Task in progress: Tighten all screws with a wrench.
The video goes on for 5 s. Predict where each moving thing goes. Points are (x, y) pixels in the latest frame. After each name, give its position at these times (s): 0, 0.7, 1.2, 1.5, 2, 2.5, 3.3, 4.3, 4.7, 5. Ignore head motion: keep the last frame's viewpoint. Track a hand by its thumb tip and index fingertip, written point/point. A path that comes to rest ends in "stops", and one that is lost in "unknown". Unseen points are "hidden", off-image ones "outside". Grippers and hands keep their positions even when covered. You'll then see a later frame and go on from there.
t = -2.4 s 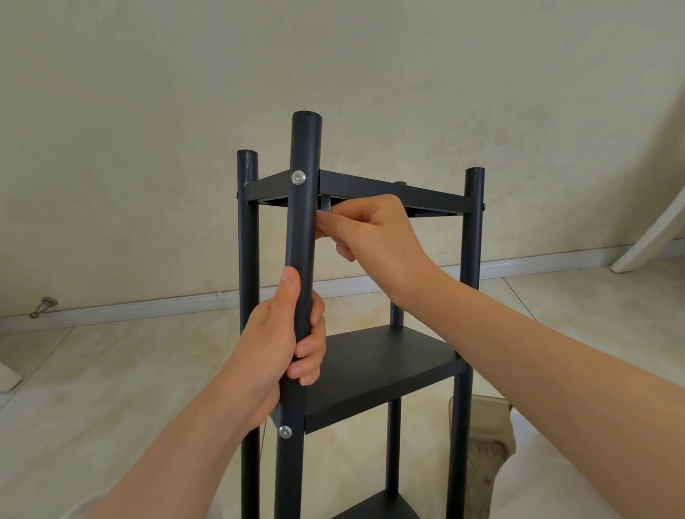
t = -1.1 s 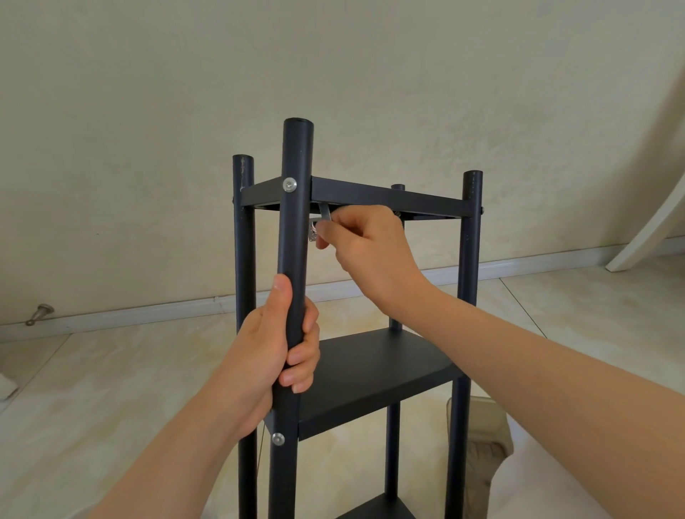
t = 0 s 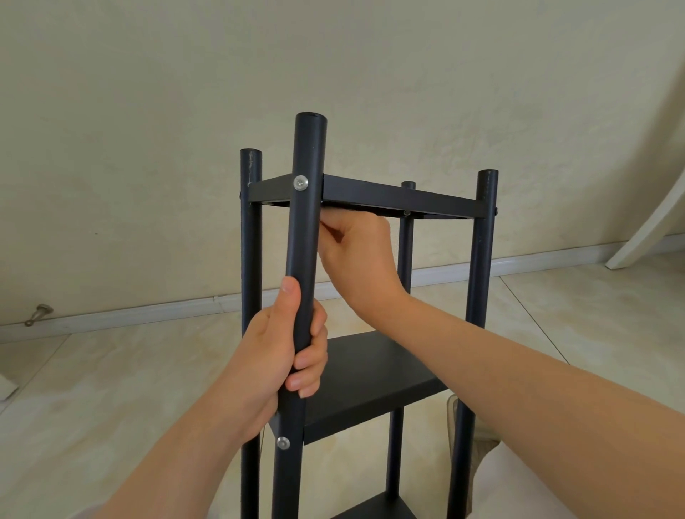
black three-tier metal rack: (364, 380) (354, 367) (369, 366) (375, 360) (362, 368) (359, 377) (356, 350) (356, 364) (363, 367) (365, 367)
small silver wrench: hidden (337, 216) (330, 243) (340, 239) (344, 236) (359, 238) (372, 224) (350, 395) (341, 388) (346, 379)
left hand: (296, 278)/(319, 342) (315, 267)/(324, 313) (378, 315)/(364, 290) (378, 320)/(359, 296) (344, 388)/(330, 367) (392, 438)/(400, 446) (372, 408)/(364, 408) (337, 408)/(337, 420) (324, 403)/(342, 429) (325, 402)/(342, 433)
right hand: (315, 219)/(315, 249) (332, 238)/(321, 259) (330, 261)/(318, 283) (336, 260)/(321, 272) (338, 257)/(326, 263) (351, 259)/(339, 262) (361, 247)/(355, 249) (351, 406)/(338, 421) (340, 400)/(326, 417) (344, 383)/(326, 393)

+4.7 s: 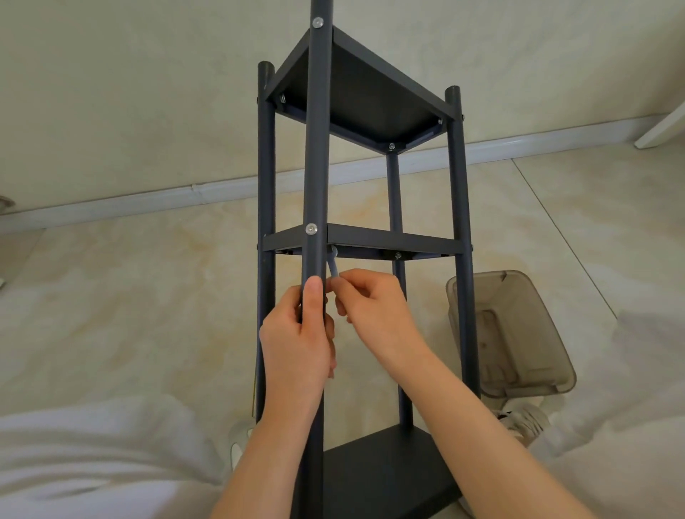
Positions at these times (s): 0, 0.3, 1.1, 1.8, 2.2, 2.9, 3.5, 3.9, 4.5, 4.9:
black three-tier metal rack: (359, 239) (360, 238) (368, 241) (373, 243) (377, 242) (382, 244) stops
small silver wrench: (333, 264) (338, 254) (332, 252) (338, 263) (345, 256) (337, 254) (354, 261) (350, 259) (345, 257) (343, 253)
left hand: (312, 277)/(334, 305) (313, 276)/(334, 309) (318, 279)/(337, 312) (316, 277)/(339, 310) (318, 277)/(341, 313) (321, 279)/(341, 314) (330, 281)/(347, 315) (327, 280)/(346, 316) stops
right hand: (332, 277)/(316, 294) (336, 259)/(315, 269) (324, 261)/(318, 275) (335, 274)/(341, 298) (341, 267)/(345, 294) (334, 263)/(328, 279) (350, 273)/(352, 294) (344, 269)/(355, 299) (340, 266)/(337, 293) (339, 259)/(330, 274)

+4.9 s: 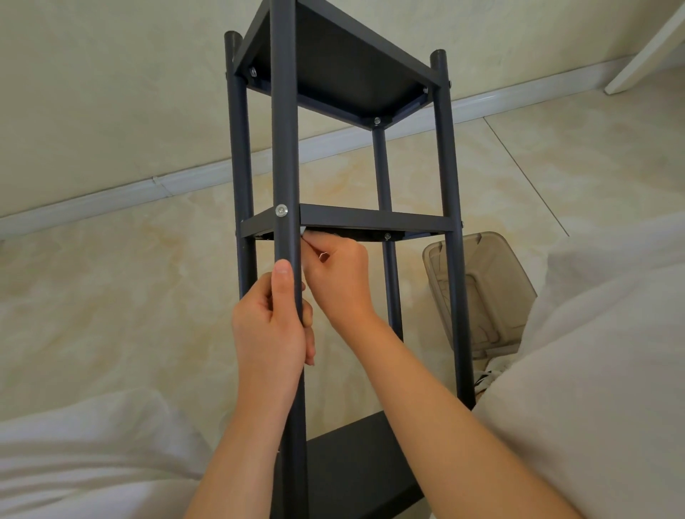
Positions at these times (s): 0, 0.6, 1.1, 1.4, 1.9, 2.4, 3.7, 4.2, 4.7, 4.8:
black three-tier metal rack: (342, 218) (337, 218) (334, 218) (330, 219) (322, 208) (254, 174) (228, 187) (207, 207) (226, 202) (239, 199)
small silver wrench: (303, 231) (334, 240) (415, 243) (466, 251) (449, 219) (402, 152) (283, 222) (236, 247) (235, 234) (239, 234)
left hand: (277, 261)/(308, 299) (271, 256)/(305, 294) (274, 256)/(302, 290) (302, 265)/(292, 297) (263, 263)/(254, 281) (172, 252)/(170, 277) (225, 232)/(266, 218) (198, 319)/(232, 314) (242, 309)/(238, 317) (250, 304)/(247, 315)
right hand: (299, 239)/(292, 254) (330, 250)/(319, 261) (425, 254)/(417, 271) (468, 263)/(454, 271) (448, 235)/(435, 240) (395, 168)/(395, 191) (296, 234)/(276, 269) (253, 257)/(240, 295) (259, 248)/(254, 285) (262, 249)/(258, 286)

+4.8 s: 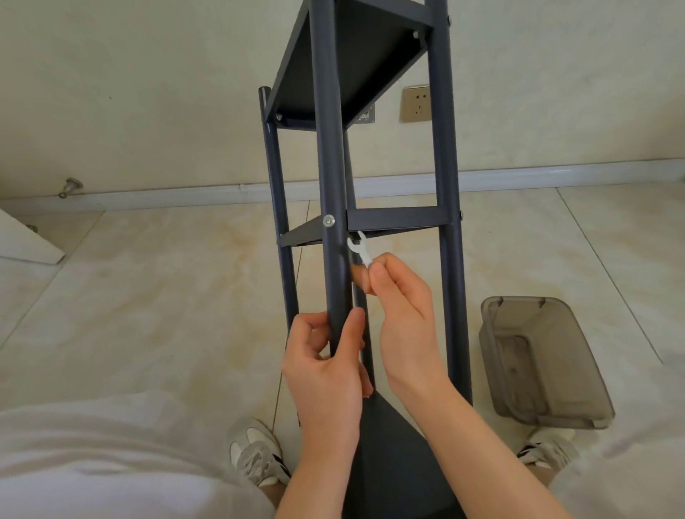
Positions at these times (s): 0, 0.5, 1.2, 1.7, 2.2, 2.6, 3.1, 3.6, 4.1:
black three-tier metal rack: (367, 222) (401, 234) (388, 242) (395, 242) stops
small silver wrench: (362, 250) (376, 264) (355, 270) (360, 262) (355, 262) (352, 262) (350, 261) (362, 262) (355, 264)
left hand: (357, 311)/(347, 321) (361, 319)/(355, 326) (345, 326)/(345, 332) (351, 327)/(349, 333) (352, 329)/(348, 330) stops
right hand: (374, 267)/(371, 297) (391, 277)/(385, 308) (360, 279)/(348, 294) (357, 268)/(347, 275) (351, 267)/(344, 287) (349, 268)/(340, 280) (349, 268)/(348, 286) (365, 270)/(355, 284) (350, 270)/(342, 288)

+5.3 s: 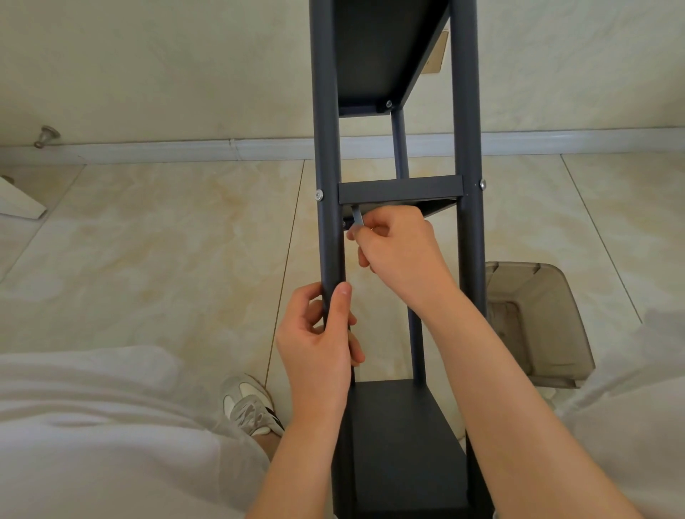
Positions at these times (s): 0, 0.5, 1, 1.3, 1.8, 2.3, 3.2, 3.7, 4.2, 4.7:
black three-tier metal rack: (395, 193) (396, 192) (396, 194) (397, 194) (396, 193) (395, 192) (382, 172) (393, 165) (388, 175) (414, 187)
small silver wrench: (358, 217) (353, 216) (345, 215) (346, 213) (377, 226) (490, 176) (501, 169) (481, 170) (425, 177) (405, 184)
left hand: (345, 287)/(341, 285) (344, 285)/(341, 284) (344, 285)/(343, 284) (343, 285)/(342, 283) (344, 283)/(339, 277) (345, 280)/(341, 275) (320, 263)/(323, 267) (346, 295)/(332, 265) (380, 323)/(378, 307) (389, 324)/(377, 323)
right hand: (360, 223)/(354, 239) (353, 223)/(348, 242) (347, 223)/(346, 249) (349, 218)/(343, 235) (384, 241)/(373, 256) (493, 199)/(472, 209) (488, 193)/(469, 204) (467, 194)/(453, 207) (417, 195)/(407, 207) (396, 207)/(390, 218)

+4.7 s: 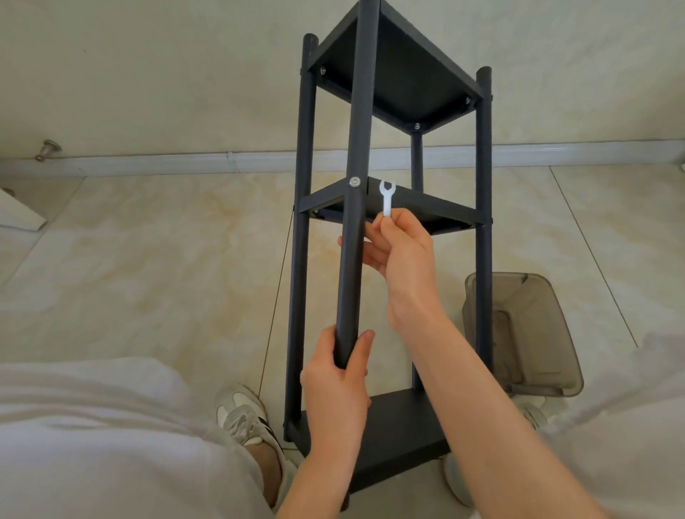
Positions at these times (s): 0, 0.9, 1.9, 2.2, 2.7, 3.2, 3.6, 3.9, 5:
black three-tier metal rack: (396, 203) (367, 216) (386, 199) (397, 195) (415, 196) (410, 200) (404, 197) (407, 200) (407, 203)
small silver wrench: (387, 200) (342, 234) (352, 208) (365, 202) (369, 207) (372, 213) (363, 210) (360, 210) (366, 221)
left hand: (373, 335)/(363, 334) (342, 336)/(337, 343) (351, 340)/(342, 342) (356, 340)/(345, 339) (361, 341)/(350, 336) (353, 338)/(343, 344) (348, 339)/(341, 341) stops
right hand: (380, 222)/(373, 233) (343, 247)/(333, 254) (346, 217)/(338, 235) (358, 213)/(348, 214) (366, 211)/(361, 211) (373, 224)/(362, 236) (366, 221)/(354, 230) (358, 216)/(347, 236) (366, 236)/(360, 250)

